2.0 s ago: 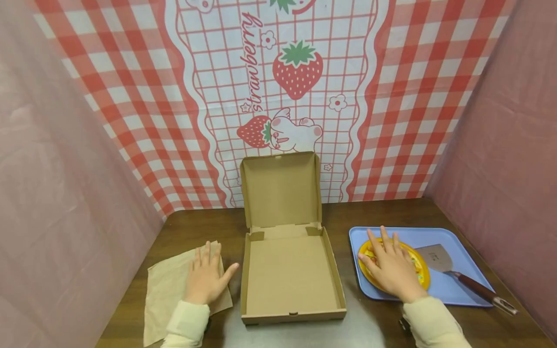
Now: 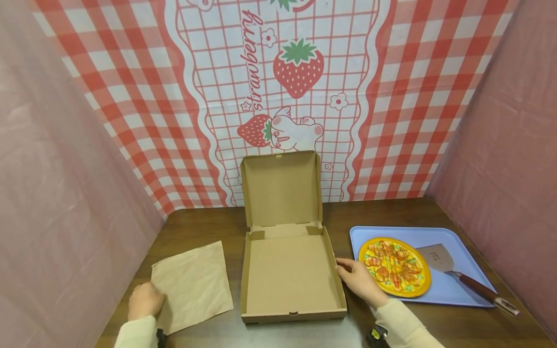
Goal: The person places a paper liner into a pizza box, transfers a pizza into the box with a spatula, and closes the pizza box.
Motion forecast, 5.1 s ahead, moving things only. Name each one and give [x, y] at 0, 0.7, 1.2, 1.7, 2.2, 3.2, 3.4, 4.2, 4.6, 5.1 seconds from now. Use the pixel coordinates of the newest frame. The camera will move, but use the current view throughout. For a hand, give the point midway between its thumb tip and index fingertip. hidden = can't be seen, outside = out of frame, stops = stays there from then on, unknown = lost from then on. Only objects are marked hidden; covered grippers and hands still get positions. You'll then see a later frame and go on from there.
brown paper liner: [191, 288] [190, 289] [189, 289] [186, 284] [184, 275] [215, 237] [225, 232] [273, 238] [286, 246] [288, 257]
left hand: [164, 294] [161, 297] [158, 297] [154, 291] [154, 283] [185, 247] [194, 243] [240, 245] [255, 251] [258, 257]

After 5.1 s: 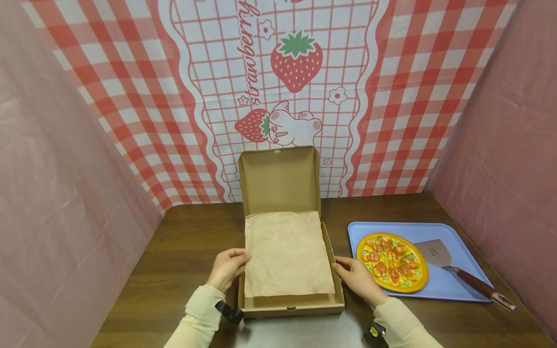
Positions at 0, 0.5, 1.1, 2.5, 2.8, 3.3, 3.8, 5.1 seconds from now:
brown paper liner: [286, 253] [288, 261] [290, 267] stops
left hand: [256, 254] [258, 257] [257, 259] [261, 261] [264, 252] [300, 249] [345, 262] [380, 276]
right hand: [337, 260] [337, 261] [337, 261] [337, 261] [337, 260] [355, 247] [408, 240] [472, 280]

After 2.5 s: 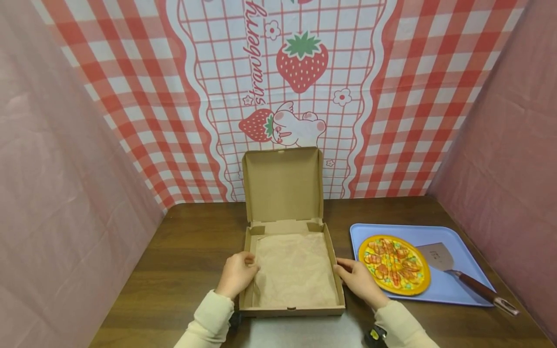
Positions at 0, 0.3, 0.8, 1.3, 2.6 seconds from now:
left hand: [263, 260] [266, 252] [303, 250] [348, 263] [382, 278]
right hand: [339, 262] [338, 261] [357, 249] [411, 243] [474, 283]

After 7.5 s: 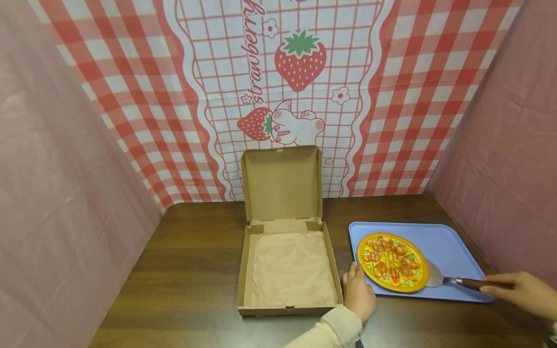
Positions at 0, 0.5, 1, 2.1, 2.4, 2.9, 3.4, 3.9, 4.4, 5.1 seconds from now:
yellow toy pizza: [393, 262] [393, 262] [393, 262] [391, 261] [389, 256] [389, 256] [389, 255] [391, 251] [395, 241] [391, 225]
metal spatula with wooden handle: [455, 280] [447, 278] [440, 276] [434, 275] [429, 273] [429, 271] [430, 272] [432, 270] [438, 260] [434, 243]
left hand: [369, 271] [370, 272] [370, 272] [370, 272] [370, 272] [371, 272] [369, 271] [368, 270] [369, 272] [368, 258]
right hand: [485, 283] [475, 281] [466, 279] [457, 277] [449, 275] [451, 275] [453, 275] [456, 273] [463, 263] [458, 249]

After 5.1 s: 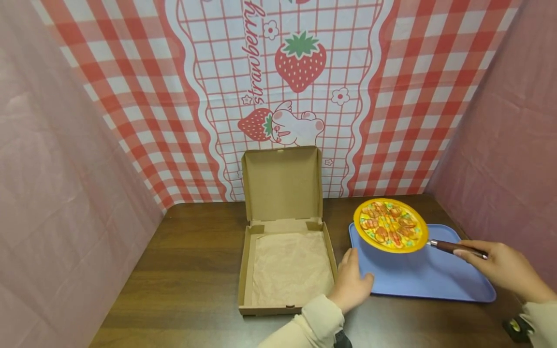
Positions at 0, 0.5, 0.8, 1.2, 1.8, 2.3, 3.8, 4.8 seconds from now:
yellow toy pizza: [391, 225] [372, 218] [358, 217] [340, 220] [320, 229] [308, 238] [291, 266] [290, 268]
metal spatula with wooden handle: [433, 243] [414, 234] [399, 231] [380, 232] [359, 237] [345, 245] [329, 265] [327, 265]
left hand: [368, 258] [333, 245] [300, 241] [262, 240] [246, 250] [250, 257] stops
right hand: [458, 248] [439, 236] [423, 234] [402, 234] [379, 240] [365, 247] [346, 264] [344, 264]

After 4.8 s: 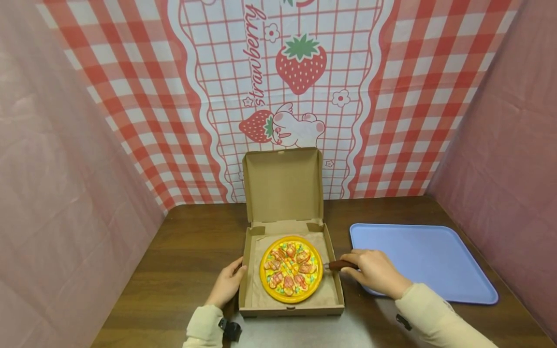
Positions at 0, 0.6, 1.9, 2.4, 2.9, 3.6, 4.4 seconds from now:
metal spatula with wooden handle: [328, 266] [327, 265] [330, 259] [333, 256] [333, 254] [335, 251] [336, 247]
right hand: [345, 265] [344, 264] [347, 258] [350, 256] [351, 254] [353, 252] [355, 250]

